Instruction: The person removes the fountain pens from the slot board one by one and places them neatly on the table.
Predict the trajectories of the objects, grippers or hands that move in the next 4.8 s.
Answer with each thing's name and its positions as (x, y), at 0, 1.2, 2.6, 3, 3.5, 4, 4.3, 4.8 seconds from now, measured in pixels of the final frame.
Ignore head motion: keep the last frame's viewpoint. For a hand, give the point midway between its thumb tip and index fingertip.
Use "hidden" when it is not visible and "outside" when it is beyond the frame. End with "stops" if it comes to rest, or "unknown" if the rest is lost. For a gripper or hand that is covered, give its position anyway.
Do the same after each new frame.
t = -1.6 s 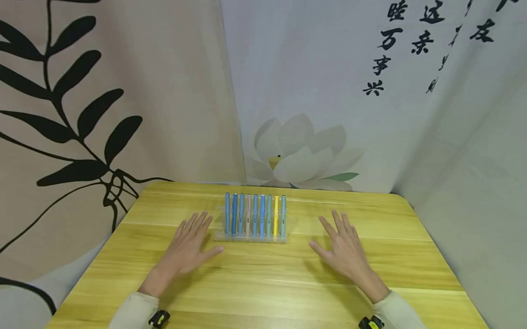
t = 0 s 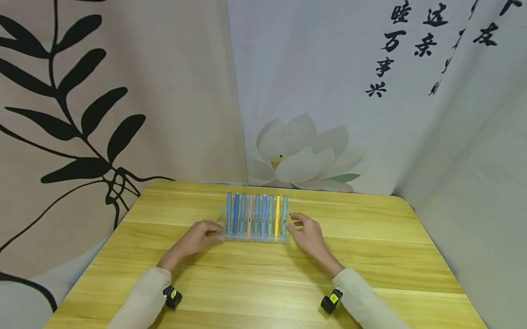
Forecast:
green fountain pen: (285, 218) (284, 217) (304, 217) (310, 223) (317, 232) (317, 241) stops
right hand: (283, 219) (279, 220) (298, 220) (305, 225) (311, 233) (312, 241) stops

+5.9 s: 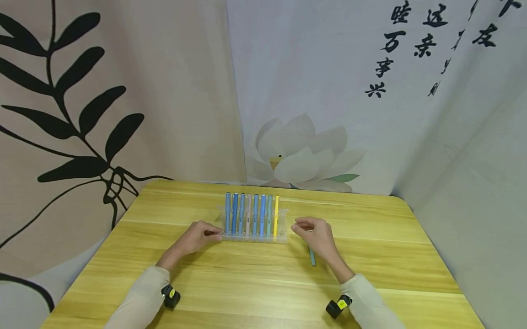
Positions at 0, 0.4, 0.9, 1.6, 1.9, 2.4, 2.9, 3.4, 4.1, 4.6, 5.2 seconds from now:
yellow fountain pen: (276, 217) (276, 217) (276, 217) (276, 216) (277, 212) (283, 211) (296, 213) (307, 217) (318, 226) (319, 236) (319, 241)
right hand: (288, 224) (278, 223) (270, 224) (270, 223) (272, 218) (277, 216) (289, 219) (300, 222) (311, 232) (314, 239) (313, 244)

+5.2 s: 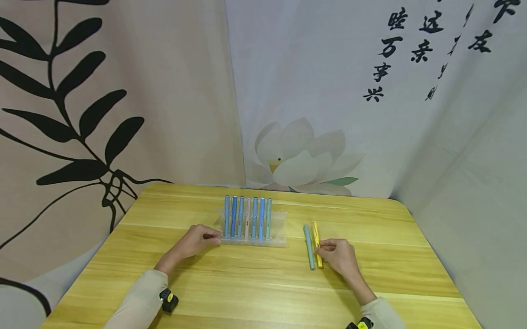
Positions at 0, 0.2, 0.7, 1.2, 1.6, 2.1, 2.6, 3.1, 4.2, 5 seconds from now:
green fountain pen: (268, 219) (268, 219) (268, 219) (268, 219) (268, 219) (268, 219) (268, 219) (268, 218) (273, 214) (291, 216)
right hand: (312, 247) (312, 247) (311, 249) (312, 243) (302, 230) (280, 225) (266, 225) (262, 225) (268, 218) (285, 222)

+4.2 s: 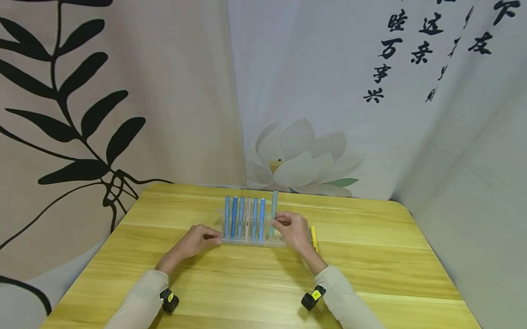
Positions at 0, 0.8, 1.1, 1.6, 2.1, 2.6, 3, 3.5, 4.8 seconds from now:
green fountain pen: (273, 215) (291, 217) (299, 219) (313, 227) (322, 236) (325, 245) (323, 247) (321, 247) (317, 247)
right hand: (268, 219) (285, 223) (293, 225) (307, 231) (316, 238) (320, 247) (319, 248) (319, 248) (271, 225)

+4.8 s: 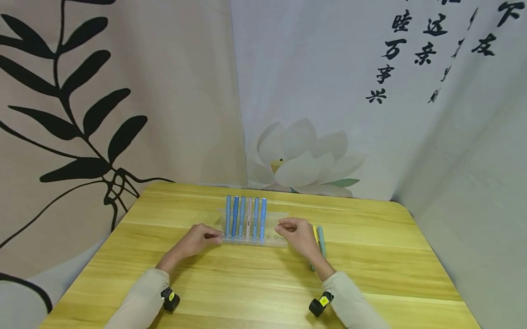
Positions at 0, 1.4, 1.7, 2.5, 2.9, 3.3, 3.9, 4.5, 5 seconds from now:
bright blue fountain pen: (263, 219) (263, 219) (265, 214) (284, 215) (302, 215) (313, 221) (326, 231) (332, 244) (332, 247)
right hand: (272, 225) (257, 225) (259, 220) (278, 220) (295, 221) (307, 226) (321, 235) (327, 247) (326, 249)

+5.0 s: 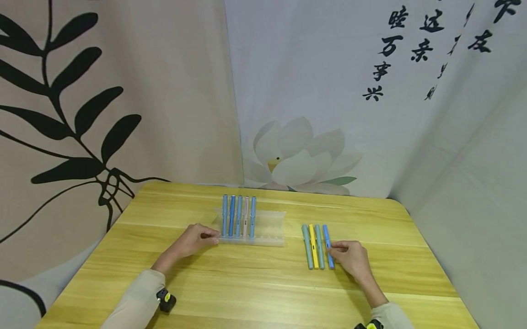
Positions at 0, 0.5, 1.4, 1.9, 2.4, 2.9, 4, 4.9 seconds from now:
gray-blue fountain pen: (253, 218) (253, 218) (253, 218) (253, 218) (253, 218) (253, 218) (260, 212) (294, 215)
right hand: (323, 248) (324, 245) (290, 224) (265, 222) (252, 222) (247, 223) (253, 217) (287, 220)

